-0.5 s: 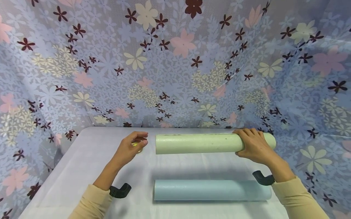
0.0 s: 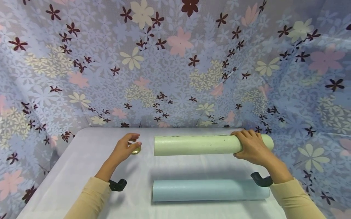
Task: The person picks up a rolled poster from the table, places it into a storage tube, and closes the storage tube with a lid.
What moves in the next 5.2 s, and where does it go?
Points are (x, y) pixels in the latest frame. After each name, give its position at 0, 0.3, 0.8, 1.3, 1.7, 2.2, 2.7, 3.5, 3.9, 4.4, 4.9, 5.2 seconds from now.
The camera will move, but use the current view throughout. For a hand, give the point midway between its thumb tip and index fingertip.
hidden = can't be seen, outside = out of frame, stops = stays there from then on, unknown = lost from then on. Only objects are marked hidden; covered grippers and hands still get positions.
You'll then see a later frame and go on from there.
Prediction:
round gold lid: (135, 149) (135, 149) (136, 147) (137, 147) (137, 148) (137, 148) (137, 148) (135, 148) (134, 146) (131, 143) (130, 139) (131, 138)
left hand: (145, 139) (144, 140) (144, 144) (143, 146) (142, 147) (142, 147) (142, 147) (142, 146) (141, 144) (139, 140) (138, 136) (140, 135)

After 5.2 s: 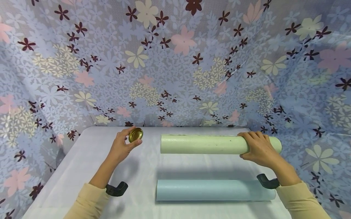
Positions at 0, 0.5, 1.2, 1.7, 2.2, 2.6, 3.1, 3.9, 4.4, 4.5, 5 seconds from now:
round gold lid: (136, 135) (139, 136) (146, 140) (153, 142) (155, 144) (156, 145) (157, 148) stops
left hand: (144, 133) (146, 134) (152, 139) (157, 142) (160, 144) (161, 145) (160, 146) (160, 147) (161, 147) stops

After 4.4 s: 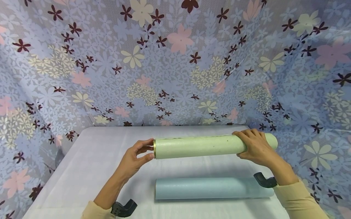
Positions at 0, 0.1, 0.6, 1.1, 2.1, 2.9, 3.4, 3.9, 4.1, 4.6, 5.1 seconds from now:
light green storage tube: (216, 145) (216, 145) (216, 147) (217, 145) (215, 142) (214, 142) (212, 147) (211, 152) (209, 154) (207, 159) (205, 161)
left hand: (159, 147) (160, 147) (161, 147) (160, 145) (167, 140) (174, 143) (174, 147) (176, 152) (176, 154) (175, 159) (174, 160)
right hand: (238, 144) (239, 144) (238, 145) (238, 145) (238, 142) (236, 142) (233, 146) (231, 151) (229, 154) (228, 159) (227, 162)

